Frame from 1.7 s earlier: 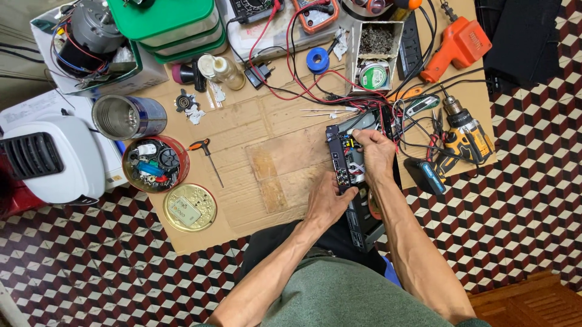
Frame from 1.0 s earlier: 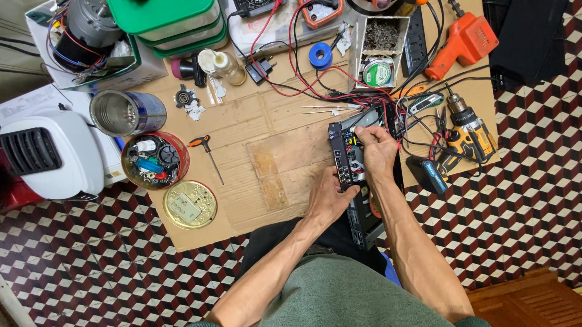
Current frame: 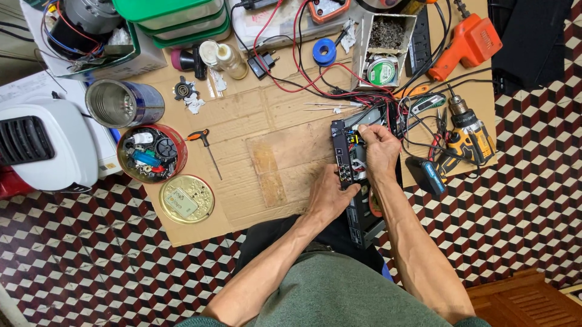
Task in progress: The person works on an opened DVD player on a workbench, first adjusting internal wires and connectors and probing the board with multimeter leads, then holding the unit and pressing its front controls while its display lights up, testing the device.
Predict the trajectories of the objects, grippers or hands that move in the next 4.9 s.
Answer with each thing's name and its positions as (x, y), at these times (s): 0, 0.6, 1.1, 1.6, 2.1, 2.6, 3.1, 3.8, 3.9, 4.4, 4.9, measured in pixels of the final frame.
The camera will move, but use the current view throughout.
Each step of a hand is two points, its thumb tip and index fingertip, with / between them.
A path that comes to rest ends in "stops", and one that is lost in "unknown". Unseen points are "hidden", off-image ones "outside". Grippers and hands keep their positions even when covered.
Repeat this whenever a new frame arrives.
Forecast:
opened black DVD player: (364, 175) (365, 175) (365, 175) (364, 175) (364, 175) (364, 176) (362, 177) (363, 175) (362, 175) (352, 168) (300, 162)
left hand: (358, 187)/(342, 172) (359, 187)/(343, 172) (359, 186)/(343, 174) (359, 187)/(343, 173) (359, 186)/(343, 174) (359, 188)/(343, 174) (355, 185)/(339, 170) (357, 184)/(344, 166) (351, 181)/(342, 164) (322, 169)/(324, 155) (298, 133)/(303, 116)
right hand: (361, 127)/(361, 130) (361, 127)/(362, 131) (364, 128)/(364, 133) (362, 128)/(362, 133) (361, 127)/(363, 132) (360, 128)/(361, 131) (358, 126)/(355, 131) (360, 123)/(360, 127) (363, 128)/(363, 126) (399, 170)/(396, 171) (306, 202)/(305, 200)

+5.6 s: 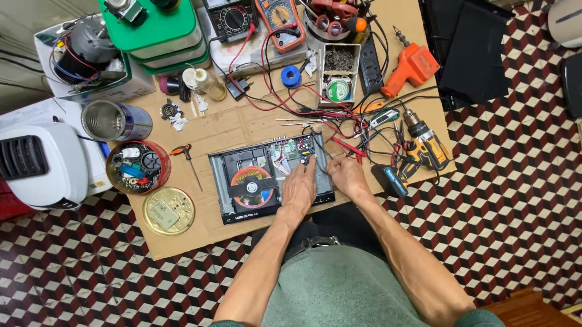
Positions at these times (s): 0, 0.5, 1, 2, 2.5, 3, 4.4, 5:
black power cord: (324, 167) (324, 166) (320, 166) (317, 154) (322, 164) (322, 164) (322, 164) (323, 144)
red and black multimeter leads: (347, 144) (347, 144) (347, 144) (347, 144) (354, 139) (356, 125) (350, 121) (341, 122)
left hand: (311, 181)/(312, 157) (304, 182)/(309, 156) (314, 181)/(313, 159) (317, 175)/(312, 153) (319, 189)/(317, 178) (315, 193)/(312, 182) (304, 190)/(301, 179) (324, 183)/(323, 171)
right hand: (329, 166)/(331, 168) (329, 165)/(329, 168) (322, 167)/(330, 161) (320, 157)/(324, 162) (369, 145)/(375, 133) (362, 100)/(359, 110) (341, 136)/(345, 129) (338, 127)/(338, 129)

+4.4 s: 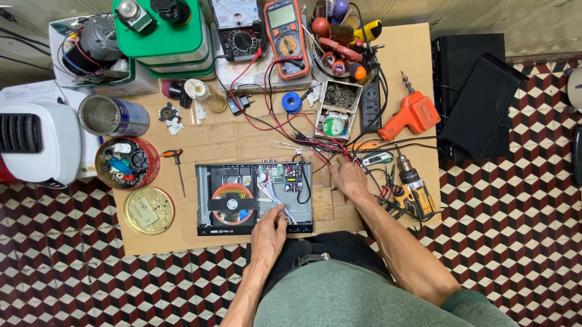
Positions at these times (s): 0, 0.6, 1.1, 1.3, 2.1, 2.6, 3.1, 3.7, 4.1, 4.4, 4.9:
black power cord: (309, 191) (313, 172) (326, 166) (329, 162) (339, 166) (356, 174) (355, 159) (374, 125) (383, 105) (410, 102) (383, 179)
red and black multimeter leads: (344, 154) (335, 153) (342, 150) (341, 149) (357, 141) (365, 129) (364, 134) (363, 133) (362, 131) (356, 141) (342, 162)
left hand: (282, 217)/(282, 205) (303, 214)/(304, 202) (326, 183)/(321, 167) (328, 179)/(322, 160) (333, 170)/(328, 169) (333, 174)/(332, 167) (351, 139)/(355, 137) (362, 126)/(365, 119) (366, 130)/(369, 122) (354, 150)/(356, 143) (370, 200)/(372, 182)
right hand: (333, 167)/(339, 160) (332, 158)/(331, 159) (333, 162)/(341, 154) (340, 160)/(346, 151) (366, 141)/(364, 132) (379, 142)/(371, 130) (359, 163)/(352, 164) (385, 73)/(380, 73) (395, 58)/(392, 53) (456, 50)/(453, 44) (400, 144)/(378, 172)

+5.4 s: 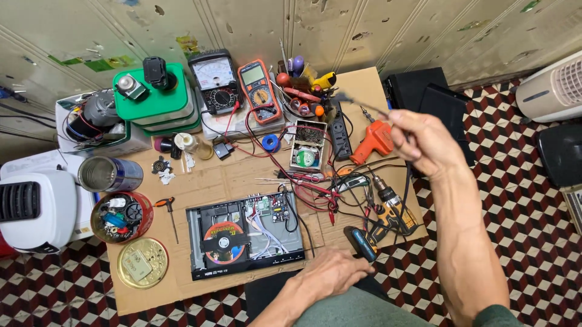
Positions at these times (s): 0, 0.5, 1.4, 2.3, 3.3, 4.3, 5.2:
opened black DVD player: (246, 234) (246, 234) (246, 234) (246, 234) (252, 231) (256, 230) (258, 235)
black power cord: (406, 186) (416, 192) (364, 211) (330, 231) outside stops
left hand: (364, 273)/(368, 267) (341, 245)/(341, 223) (304, 248)/(304, 239) (254, 281)/(254, 271) (199, 279)/(203, 267) (203, 277)/(207, 264) (208, 285)/(213, 276)
right hand: (394, 115)/(381, 119) (401, 141)/(403, 133) (351, 149)/(356, 149) (349, 147)/(351, 145) (319, 255)/(313, 249) (311, 261)/(311, 251) (320, 254)/(318, 251)

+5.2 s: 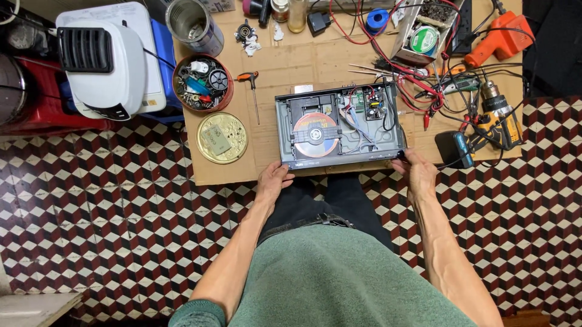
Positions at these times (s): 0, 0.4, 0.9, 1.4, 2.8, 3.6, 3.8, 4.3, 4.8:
opened black DVD player: (340, 126) (340, 127) (341, 125) (342, 124) (345, 117) stops
left hand: (286, 166)/(285, 162) (289, 169)/(284, 161) (289, 167)/(282, 159) (288, 166)/(281, 159) (281, 147)/(274, 142) stops
right hand: (409, 151)/(403, 150) (409, 152)/(402, 150) (413, 148)/(403, 148) (415, 149)/(406, 147) (429, 133)/(421, 133) stops

